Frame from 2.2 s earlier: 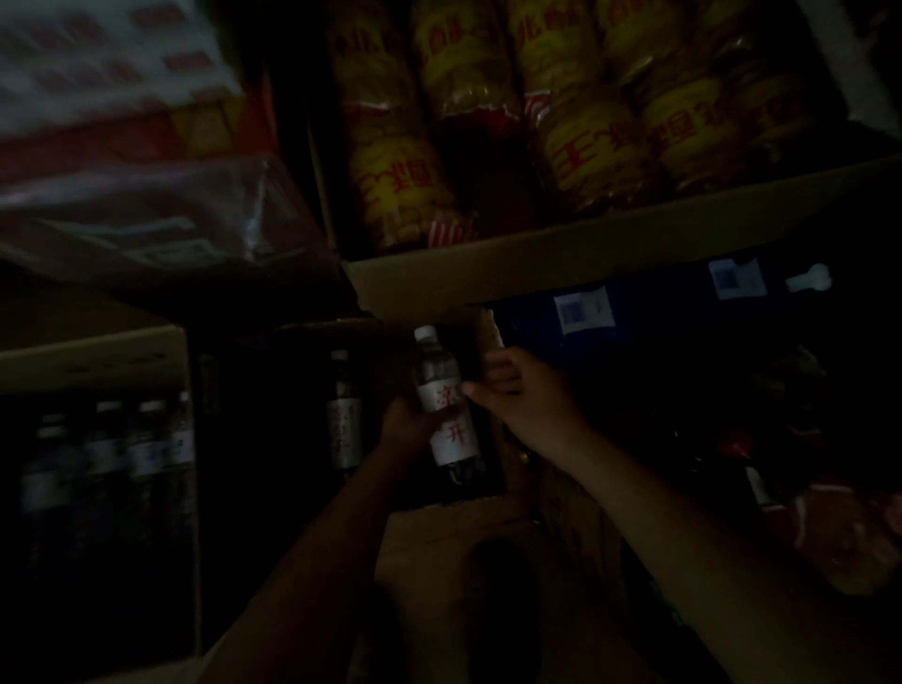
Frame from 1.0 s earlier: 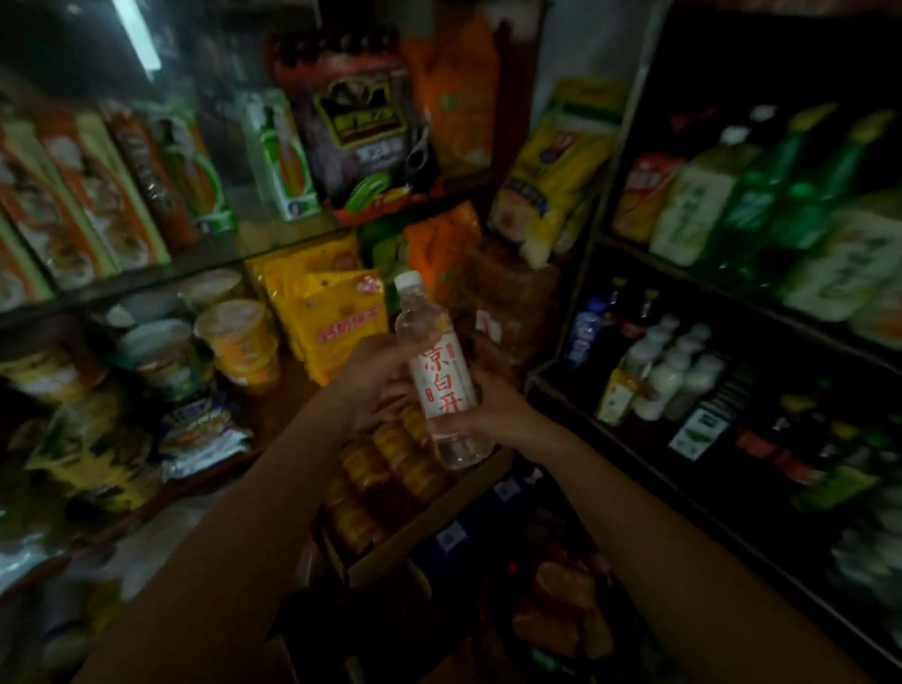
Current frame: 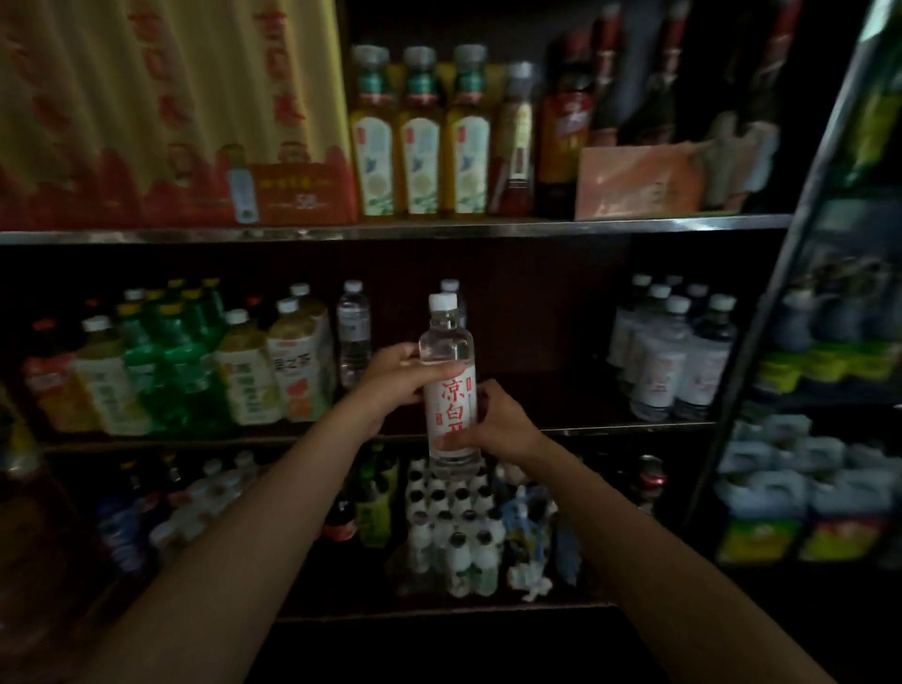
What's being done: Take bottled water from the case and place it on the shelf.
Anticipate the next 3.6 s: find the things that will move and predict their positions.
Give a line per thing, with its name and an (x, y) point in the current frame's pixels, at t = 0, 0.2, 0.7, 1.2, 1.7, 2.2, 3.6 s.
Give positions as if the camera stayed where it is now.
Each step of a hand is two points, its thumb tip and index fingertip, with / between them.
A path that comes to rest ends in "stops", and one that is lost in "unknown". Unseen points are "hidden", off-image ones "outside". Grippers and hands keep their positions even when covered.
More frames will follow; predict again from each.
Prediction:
water bottle with red-lettered white label: (450, 388) (523, 388) (588, 372) (601, 343) (597, 324) (598, 324) hidden
left hand: (465, 366)/(451, 353) (537, 373)/(527, 352) (602, 364)/(591, 343) (613, 344)/(601, 327) (613, 328)/(598, 317) (553, 325)/(548, 330) outside
right hand: (437, 443)/(466, 395) (506, 432)/(532, 391) (571, 402)/(595, 382) (599, 372)/(617, 359) (600, 350)/(611, 343) (572, 357)/(606, 347) outside

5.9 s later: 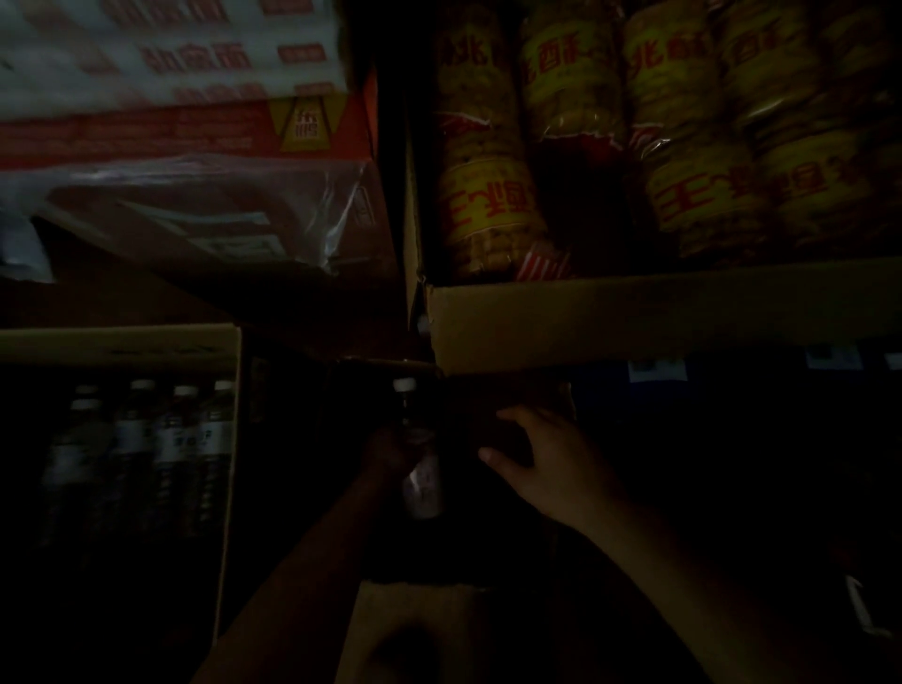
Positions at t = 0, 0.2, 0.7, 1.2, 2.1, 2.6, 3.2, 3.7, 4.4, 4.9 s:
water bottle with red-lettered white label: (417, 454) (435, 479) (535, 598) hidden hidden hidden hidden hidden hidden hidden
left hand: (436, 440)/(434, 431) (455, 462)/(433, 442) unknown
right hand: (479, 445)/(492, 405) (476, 482)/(498, 421) unknown

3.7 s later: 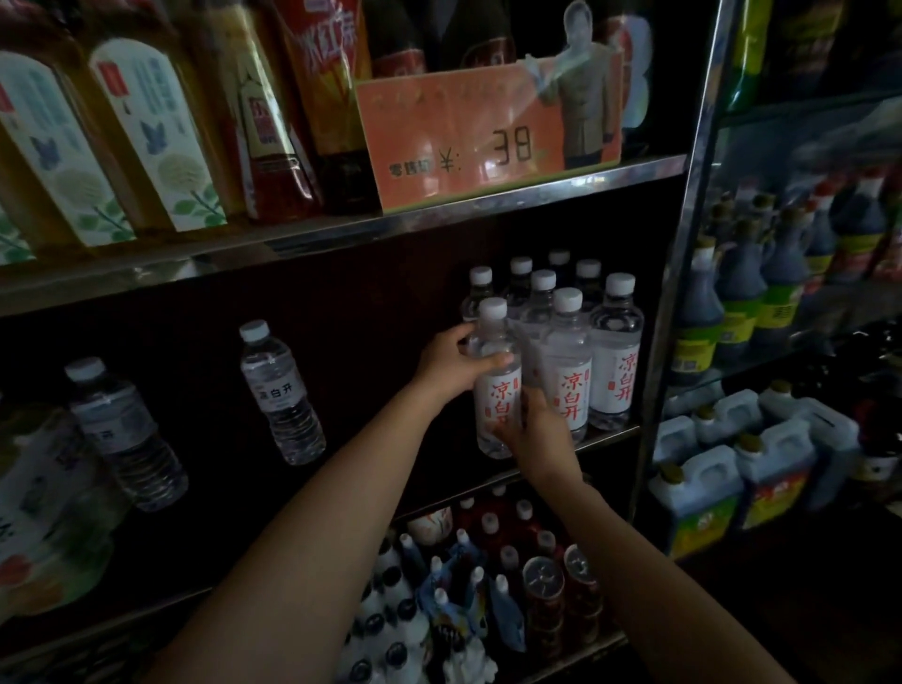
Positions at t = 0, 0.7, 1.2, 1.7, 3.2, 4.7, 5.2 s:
water bottle with red-lettered white label: (496, 381) (500, 356) (501, 358) (501, 358) hidden hidden hidden
ribbed water bottle with black-lettered label: (282, 395) (282, 395) (282, 395) (278, 393) (85, 466) hidden hidden
left hand: (512, 355)/(493, 327) (520, 344)/(501, 309) (327, 427)/(306, 408) (313, 443)/(276, 416) (168, 523)/(87, 514) unknown
right hand: (491, 422)/(513, 399) (516, 396)/(533, 365) (371, 395)/(394, 363) (262, 394)/(267, 351) (45, 471)/(74, 415) unknown

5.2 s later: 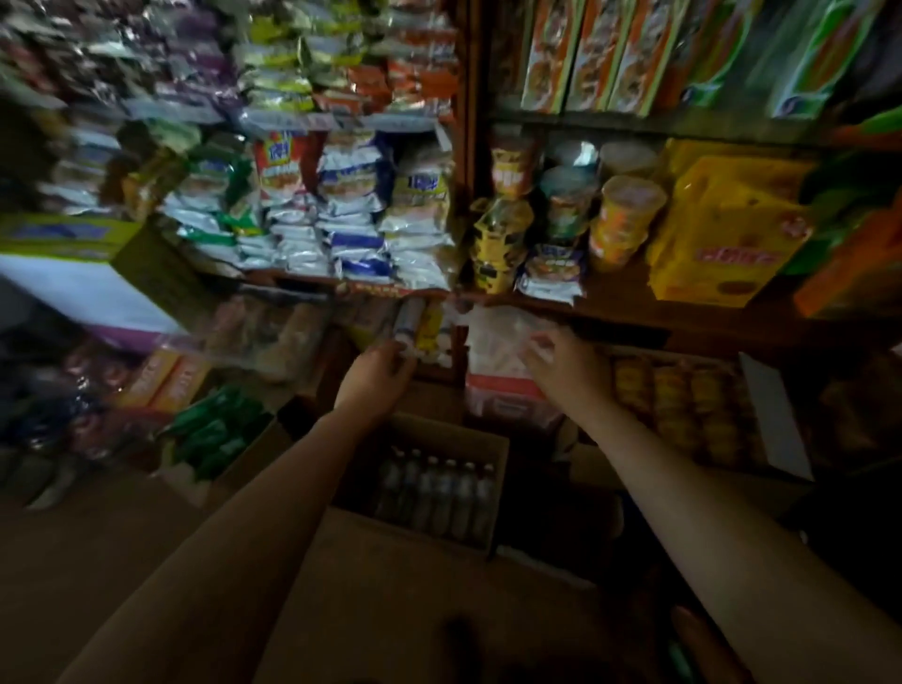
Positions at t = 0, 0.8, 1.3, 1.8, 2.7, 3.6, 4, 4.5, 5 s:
ribbed water bottle with black-lettered label: (390, 487) (390, 487) (391, 480) (390, 485) (422, 381) (608, 232) outside hidden hidden
left hand: (410, 362)/(404, 353) (395, 440)/(386, 440) (405, 466)/(399, 463) (398, 477)/(396, 473) (423, 365)/(431, 352) (668, 153)/(665, 165) outside unknown
right hand: (517, 343)/(528, 336) (437, 439)/(449, 440) (425, 475)/(436, 475) (427, 480)/(438, 479) (412, 402)/(422, 393) (567, 277)/(601, 271) outside unknown

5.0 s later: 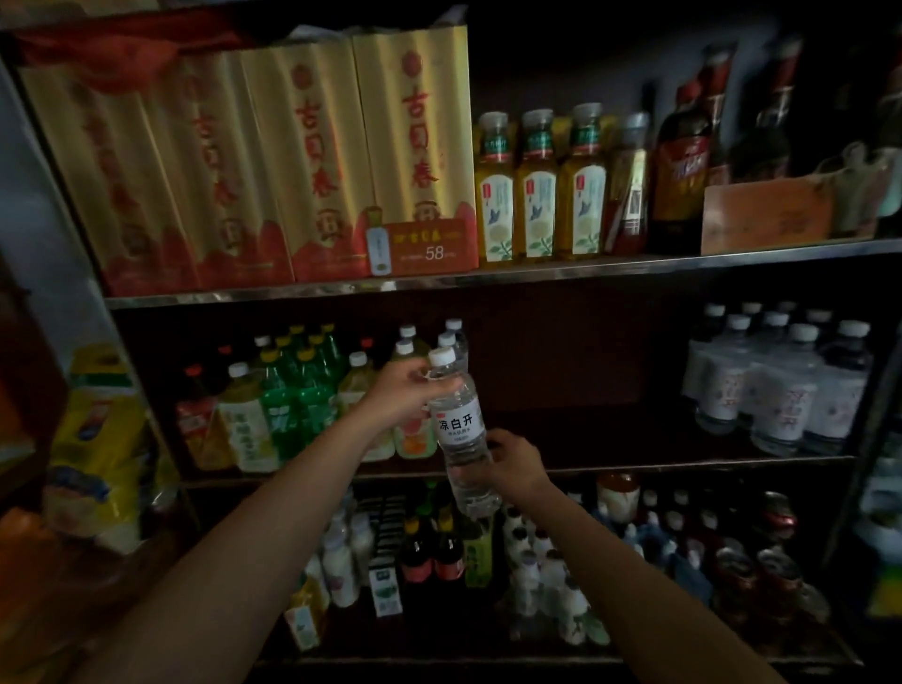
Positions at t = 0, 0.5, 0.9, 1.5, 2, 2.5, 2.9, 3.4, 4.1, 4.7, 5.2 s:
ribbed water bottle with black-lettered label: (462, 434) (453, 409) (453, 405) (455, 405) (458, 390) (452, 405) stops
left hand: (462, 381)/(453, 371) (464, 373)/(449, 351) (462, 372)/(452, 351) (463, 378)/(450, 371) (418, 386)/(406, 390) (107, 563)/(105, 616) unknown
right hand: (453, 472)/(469, 445) (443, 438)/(457, 427) (448, 432)/(459, 419) (441, 444)/(453, 418) (430, 433)/(449, 422) (188, 560)/(212, 512) unknown

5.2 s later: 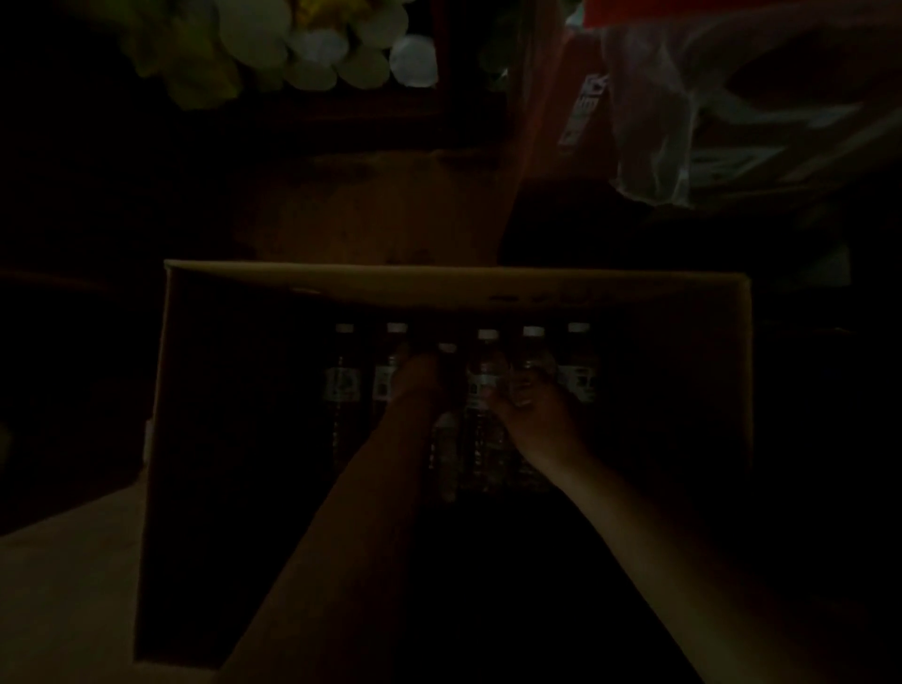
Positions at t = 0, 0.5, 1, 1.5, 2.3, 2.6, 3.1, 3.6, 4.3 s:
ribbed water bottle with black-lettered label: (444, 420) (434, 432) (391, 493) hidden hidden hidden hidden hidden hidden
left hand: (458, 380)/(435, 359) (442, 396)/(415, 355) (373, 499)/(344, 299) unknown
right hand: (484, 389)/(500, 377) (491, 401)/(513, 388) outside/(366, 471) unknown

